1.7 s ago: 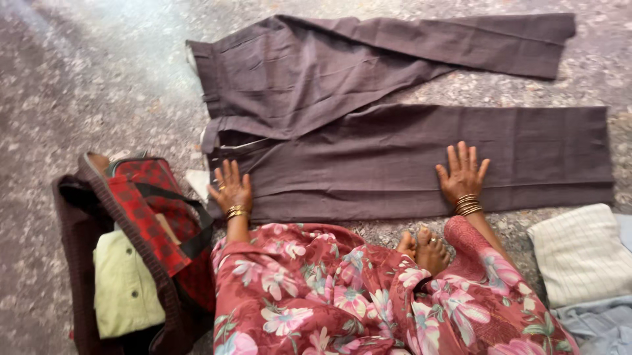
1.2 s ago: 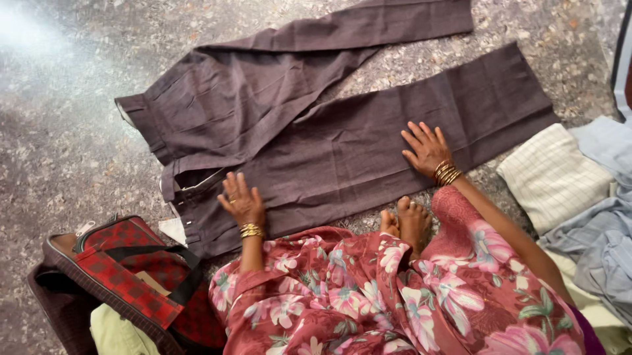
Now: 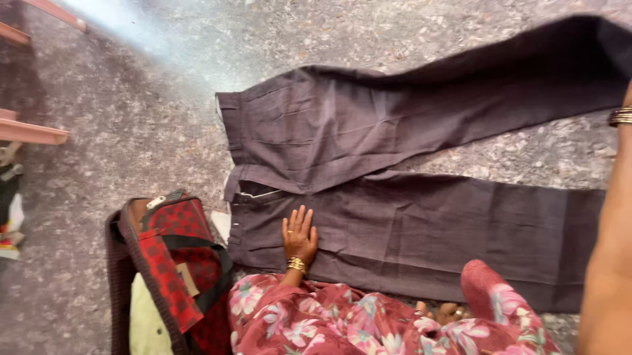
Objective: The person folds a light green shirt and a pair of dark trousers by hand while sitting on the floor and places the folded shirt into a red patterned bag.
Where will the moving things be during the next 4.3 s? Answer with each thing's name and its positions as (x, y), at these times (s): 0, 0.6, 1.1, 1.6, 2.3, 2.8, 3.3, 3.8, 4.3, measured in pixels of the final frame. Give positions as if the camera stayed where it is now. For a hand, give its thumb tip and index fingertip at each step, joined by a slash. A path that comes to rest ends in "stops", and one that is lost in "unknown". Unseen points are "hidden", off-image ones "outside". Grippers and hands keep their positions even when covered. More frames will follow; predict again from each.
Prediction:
dark purple-brown trousers: (400, 176) (402, 176) (396, 168) (391, 171) (414, 188) (442, 181) (415, 174) (414, 166) (408, 157)
left hand: (313, 226)/(309, 209) (311, 230)/(307, 213) (311, 231)/(304, 216) (307, 231)/(300, 215) (305, 235)/(300, 219) (309, 233)/(300, 216) (321, 240)/(318, 238) (324, 212)/(312, 194) (320, 214)/(308, 197)
right hand: (585, 94)/(585, 86) (502, 146)/(499, 135) (495, 132)/(496, 133) (507, 153)/(505, 137) (480, 177)/(492, 168) (491, 220)/(519, 200) (485, 218)/(504, 198) (485, 216)/(506, 195) (401, 173)/(407, 144)

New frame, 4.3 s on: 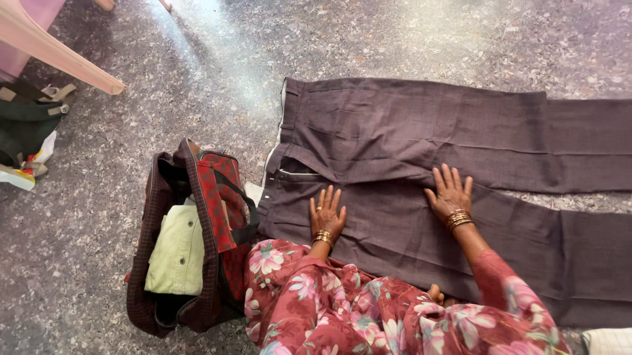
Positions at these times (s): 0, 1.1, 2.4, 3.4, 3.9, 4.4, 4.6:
dark purple-brown trousers: (439, 177) (439, 186) (440, 190) (443, 192) (440, 188) (432, 185) (412, 175)
left hand: (343, 209)/(337, 190) (338, 213)/(334, 195) (286, 209)/(268, 203) (353, 188)/(348, 170) (313, 183)/(304, 167) (329, 177)/(322, 161) (313, 164)/(302, 151)
right hand: (427, 190)/(439, 168) (424, 243)/(437, 219) (432, 245)/(443, 223) (440, 247)/(451, 225) (439, 244)/(449, 223) (456, 238)/(461, 209) (432, 208)/(432, 180)

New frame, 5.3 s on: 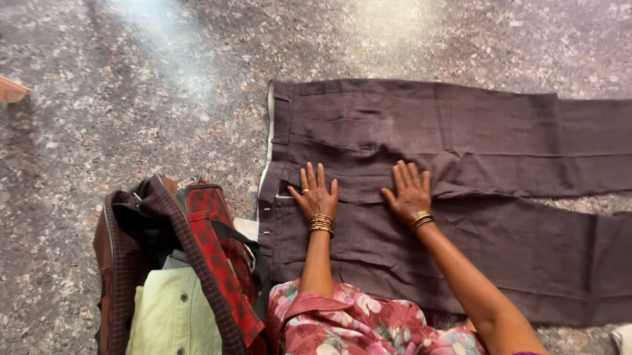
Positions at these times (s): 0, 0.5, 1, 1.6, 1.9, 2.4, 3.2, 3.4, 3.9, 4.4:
dark purple-brown trousers: (439, 195) (429, 196) (422, 191) (410, 188) (424, 189) (426, 190) (456, 181) (456, 185) (462, 193) (494, 180)
left hand: (335, 181)/(319, 164) (318, 179)/(305, 165) (315, 180)/(303, 166) (311, 181)/(298, 169) (311, 186)/(295, 172) (321, 184)/(307, 168) (325, 167)/(312, 151) (326, 167)/(314, 150) (320, 170)/(308, 151) (398, 210)/(386, 189)
right hand: (385, 189)/(400, 164) (339, 158)/(349, 133) (320, 130)/(332, 107) (271, 145)/(274, 123) (374, 139)/(388, 118) (410, 142)/(425, 120) (517, 147)/(541, 137) (450, 177)/(468, 155) (526, 174)/(551, 160) (467, 230)/(484, 207)

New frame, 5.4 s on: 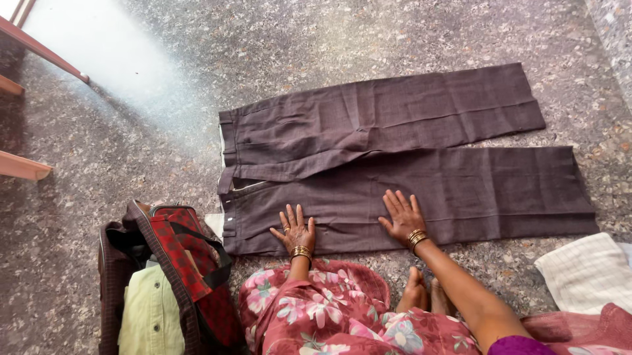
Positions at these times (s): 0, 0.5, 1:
left hand: (312, 220)/(297, 205) (324, 209)/(312, 193) (362, 218)/(354, 199)
right hand: (377, 222)/(382, 196) (416, 196)/(433, 175) (429, 199)/(448, 180)

